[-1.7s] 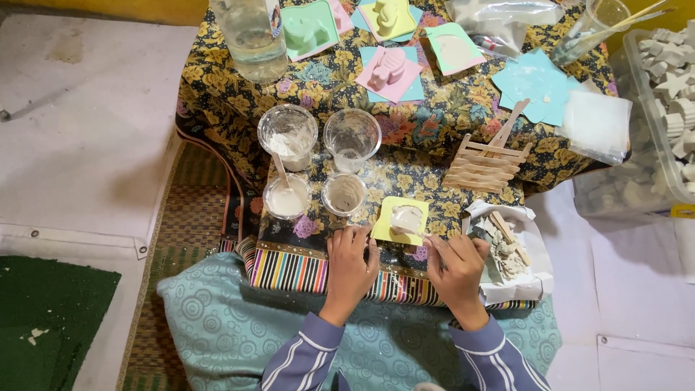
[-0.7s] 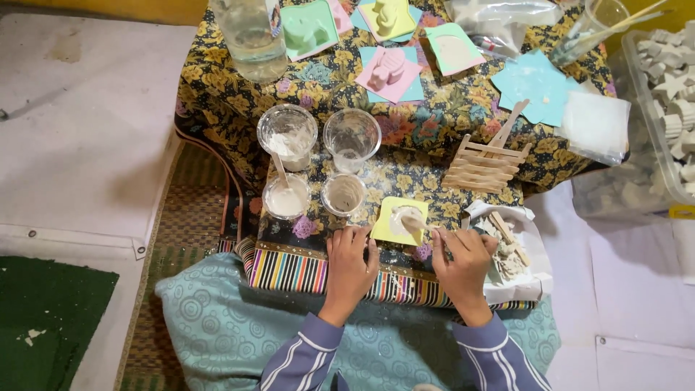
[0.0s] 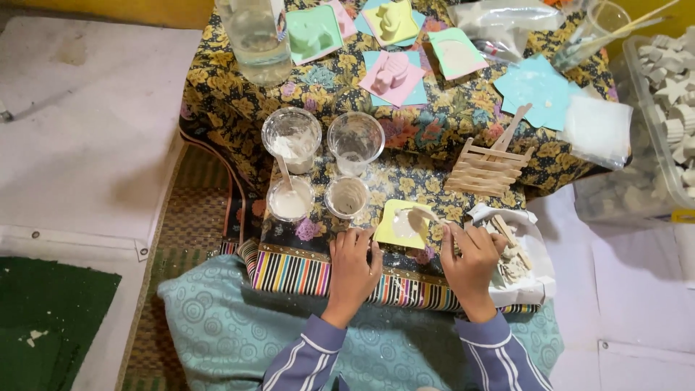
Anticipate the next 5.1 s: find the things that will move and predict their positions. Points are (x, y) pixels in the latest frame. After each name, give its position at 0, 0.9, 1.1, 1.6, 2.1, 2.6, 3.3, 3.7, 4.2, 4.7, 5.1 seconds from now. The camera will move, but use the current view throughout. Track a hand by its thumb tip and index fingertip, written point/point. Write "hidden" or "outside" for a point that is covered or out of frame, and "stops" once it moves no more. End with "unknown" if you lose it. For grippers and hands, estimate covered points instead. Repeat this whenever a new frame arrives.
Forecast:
wooden stirring stick: (428, 215) (423, 213) (422, 214) (425, 214) (431, 213) (436, 219) (435, 233) (433, 218) (384, 205) (333, 191) (291, 179)
left hand: (374, 244)/(376, 230) (375, 245)/(377, 230) (375, 245)/(377, 229) (375, 245)/(377, 229) (375, 246)/(377, 230) (375, 245)/(376, 231) (377, 248)/(375, 236) (377, 248)/(374, 238) (347, 256)/(345, 238) (300, 184)/(300, 185) (280, 178)/(276, 185)
right hand: (447, 222)/(448, 224) (435, 219)/(437, 219) (433, 219)/(436, 219) (438, 219)/(438, 218) (446, 221)/(447, 222) (454, 227)/(455, 229) (452, 243)/(455, 243) (454, 226)/(458, 226) (298, 183)/(304, 185) (283, 168)/(285, 152) (294, 165)/(302, 175)

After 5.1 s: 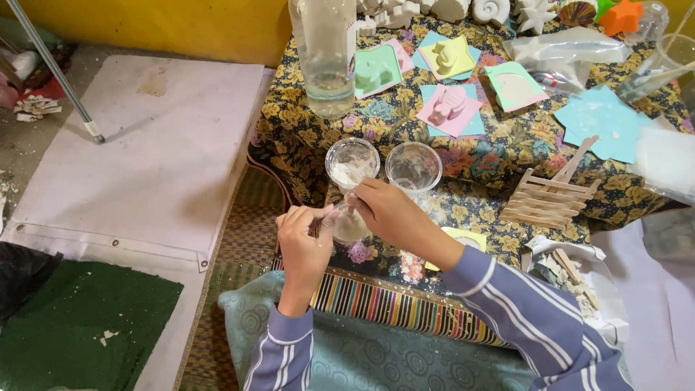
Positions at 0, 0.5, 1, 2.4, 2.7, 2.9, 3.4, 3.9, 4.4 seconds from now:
yellow silicone mold filled with plaster: (465, 244) (465, 244) (465, 244) (465, 244) (465, 244) (465, 244) (465, 244) (465, 244) (459, 257)
wooden stirring stick: (346, 210) (352, 222) (349, 225) (347, 220) (348, 228) (346, 228) (356, 212) (355, 200) (355, 200)
left hand: (337, 209)/(333, 215) (327, 203)/(326, 209) (337, 205)/(335, 215) (333, 201)/(332, 208) (330, 200)/(331, 206) (334, 200)/(334, 207) (335, 202)/(331, 212) (350, 293)/(343, 304) (426, 264)/(424, 248)
right hand: (351, 197)/(358, 206) (358, 227)/(358, 222) (352, 220)/(358, 219) (350, 209)/(354, 214) (359, 229)/(351, 230) (355, 226)/(348, 231) (360, 198)/(365, 200) (469, 263)/(481, 238) (471, 278)/(474, 255)

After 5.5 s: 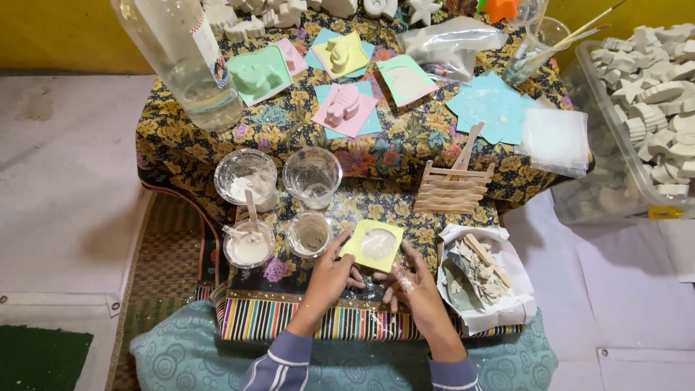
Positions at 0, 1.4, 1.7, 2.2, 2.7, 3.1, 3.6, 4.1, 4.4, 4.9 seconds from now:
yellow silicone mold filled with plaster: (374, 244) (381, 242) (381, 240) (386, 241) (402, 246) (391, 216) (390, 212) (394, 216) (397, 221) (399, 222)
popsicle-stick hand fan: (453, 187) (453, 187) (453, 187) (453, 187) (453, 187) (437, 189) (533, 254) (569, 253) (483, 220) (486, 219)
left hand: (350, 258)/(349, 231) (360, 259)/(362, 243) (359, 262)/(359, 236) (351, 251)/(362, 234) (377, 246)/(401, 235) (368, 212)/(390, 207) (371, 210)/(392, 202) (374, 212)/(398, 207) (374, 217)/(396, 211) (376, 220)/(397, 215)
right hand: (396, 267)/(402, 242) (400, 266)/(401, 234) (404, 271)/(403, 236) (412, 272)/(405, 238) (456, 269)/(456, 230) (446, 144)/(472, 140) (608, 226)/(592, 215) (592, 217)/(573, 214) (560, 215)/(540, 212) (561, 217)/(542, 219)

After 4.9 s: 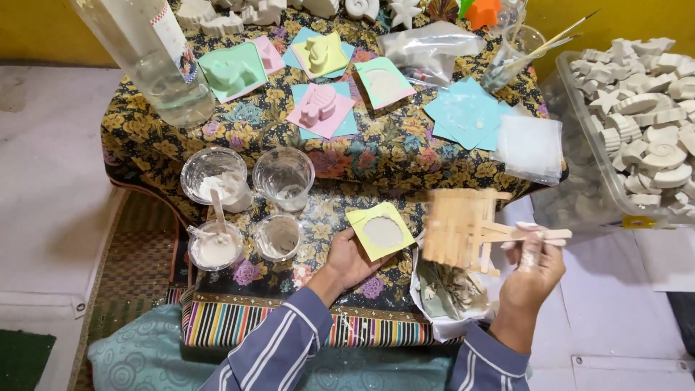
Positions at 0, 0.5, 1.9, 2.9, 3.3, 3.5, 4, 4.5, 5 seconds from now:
popsicle-stick hand fan: (467, 230) (465, 233) (497, 276) (532, 275) (464, 238) (456, 229) (466, 226) (464, 233) (461, 231)
right hand: (540, 231)/(522, 232) (545, 232)/(528, 228) (534, 234)/(519, 226) (557, 234)/(543, 252) (550, 238)/(542, 249) (530, 228)/(524, 236) (538, 233)/(528, 240) (541, 234)/(536, 239) (537, 233)/(529, 237)

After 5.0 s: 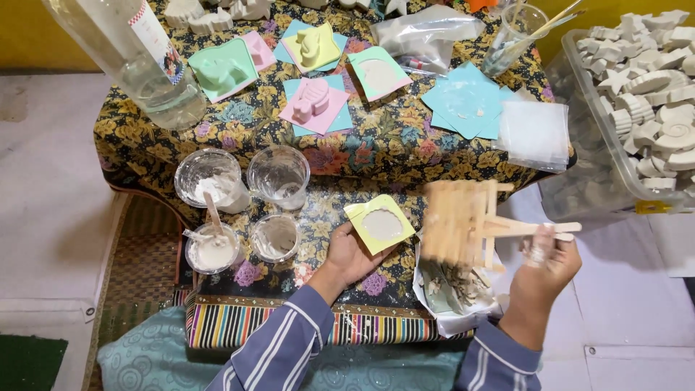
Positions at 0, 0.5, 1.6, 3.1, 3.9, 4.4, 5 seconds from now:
popsicle-stick hand fan: (466, 225) (453, 226) (513, 286) (557, 302) (481, 281) (504, 293) (456, 230)
right hand: (546, 227)/(539, 230) (540, 227)/(531, 236) (563, 237)/(550, 238) (568, 235)/(555, 260) (545, 236)/(536, 247) (561, 240)/(551, 232) (546, 232)/(541, 251)

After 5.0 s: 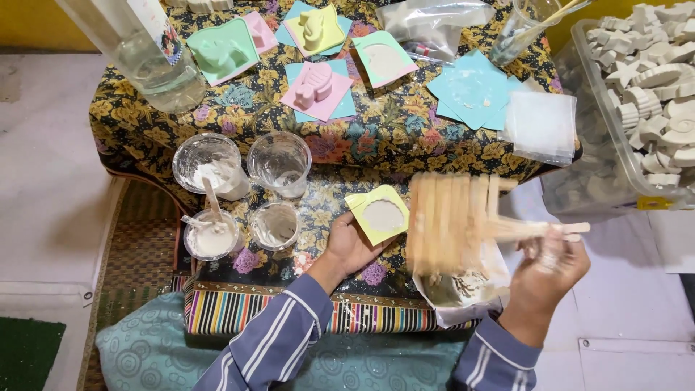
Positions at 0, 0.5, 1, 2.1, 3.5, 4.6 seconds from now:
right hand: (551, 227)/(546, 246) (552, 224)/(541, 233) (554, 231)/(545, 240) (560, 231)/(549, 232) (565, 226)/(551, 225) (564, 230)/(557, 229)

